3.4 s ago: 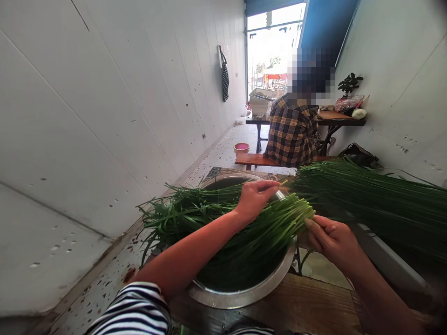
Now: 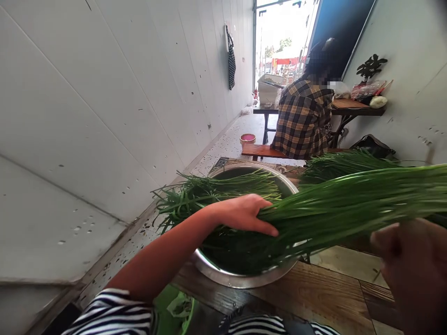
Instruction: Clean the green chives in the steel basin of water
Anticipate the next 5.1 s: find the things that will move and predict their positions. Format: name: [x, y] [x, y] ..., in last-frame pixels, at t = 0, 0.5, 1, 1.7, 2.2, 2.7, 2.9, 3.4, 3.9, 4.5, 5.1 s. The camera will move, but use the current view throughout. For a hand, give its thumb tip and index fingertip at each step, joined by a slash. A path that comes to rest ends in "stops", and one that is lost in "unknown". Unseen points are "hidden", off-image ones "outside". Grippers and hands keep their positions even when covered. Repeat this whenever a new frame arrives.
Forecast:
bunch of green chives on a skewer: [342, 207] [275, 226] [273, 223] [269, 223] [268, 223] [267, 223] [267, 223] [270, 226] [275, 230] [271, 225] [269, 223]
left hand: [275, 236]/[273, 231] [244, 220]/[245, 213] [264, 199]/[268, 200] [280, 179]/[281, 181] [279, 179]/[281, 179] [280, 180]/[282, 179] [281, 180]/[281, 179] [277, 184]/[281, 182] [266, 197]/[264, 196] [279, 184]/[281, 185] [276, 187]/[278, 184]
right hand: [392, 226]/[380, 252] [319, 227]/[321, 239] [308, 210]/[311, 226] [302, 208]/[298, 218] [302, 208]/[295, 215] [302, 209]/[294, 214] [302, 209]/[294, 215] [310, 221]/[306, 229] [314, 234]/[314, 243] [309, 215]/[301, 222] [305, 209]/[305, 222]

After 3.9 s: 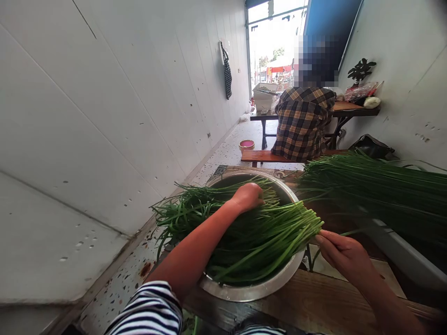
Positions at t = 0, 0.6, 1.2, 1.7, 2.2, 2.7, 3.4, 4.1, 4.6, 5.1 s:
bunch of green chives on a skewer: [274, 237] [269, 233] [267, 231] [267, 231] [268, 232] [268, 232] [267, 231] [266, 241] [265, 251] [273, 234]
left hand: [264, 204]/[262, 203] [276, 190]/[278, 191] [273, 194]/[275, 190] [277, 193]/[278, 190] [277, 193]/[277, 189] [276, 194]/[277, 189] [278, 198]/[284, 196] [274, 211]/[272, 207] [271, 199]/[274, 199] [282, 195]/[284, 190]
right hand: [313, 240]/[314, 250] [305, 221]/[299, 229] [301, 215]/[303, 228] [302, 216]/[305, 230] stops

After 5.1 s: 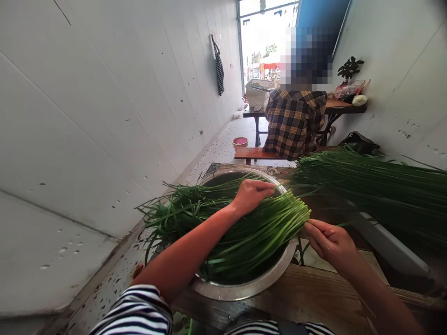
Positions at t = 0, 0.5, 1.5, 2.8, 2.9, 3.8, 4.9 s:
bunch of green chives on a skewer: [265, 231] [265, 231] [266, 232] [257, 248] [258, 248] [266, 233] [268, 230]
left hand: [274, 191]/[276, 186] [275, 191]/[277, 187] [275, 191]/[276, 187] [261, 206]/[262, 204] [262, 207]/[263, 206] [267, 186]/[270, 187] [278, 190]/[279, 186]
right hand: [302, 224]/[303, 236] [302, 225]/[300, 236] [301, 225]/[299, 237] [312, 275]/[297, 268] [311, 278]/[290, 269] [308, 232]/[313, 250] [301, 225]/[307, 239]

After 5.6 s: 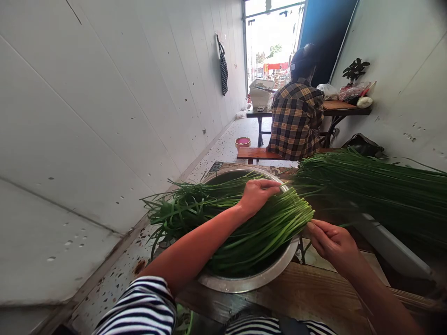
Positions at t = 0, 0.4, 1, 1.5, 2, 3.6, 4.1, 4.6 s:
bunch of green chives on a skewer: [270, 228] [270, 228] [270, 228] [267, 233] [276, 252] [416, 1] outside outside
left hand: [280, 189]/[282, 186] [281, 190]/[282, 185] [282, 190]/[284, 187] [286, 215]/[293, 197] [285, 234]/[284, 224] unknown
right hand: [304, 224]/[311, 239] [304, 225]/[309, 239] [302, 225]/[311, 241] [314, 233]/[301, 239] [327, 252]/[311, 258] unknown

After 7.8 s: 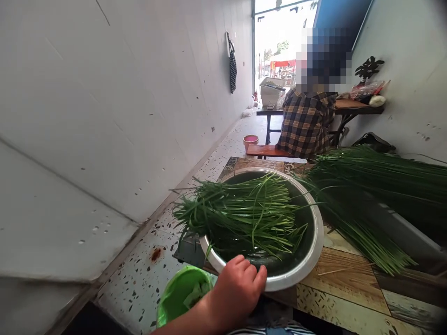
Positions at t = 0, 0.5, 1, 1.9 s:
steel basin: [260, 228] [260, 237] stops
thin bamboo skewer: hidden hidden [357, 223] [332, 224]
left hand: [260, 278]/[266, 273] [264, 248]/[266, 209] [244, 224]/[251, 192] [249, 233]/[249, 214]

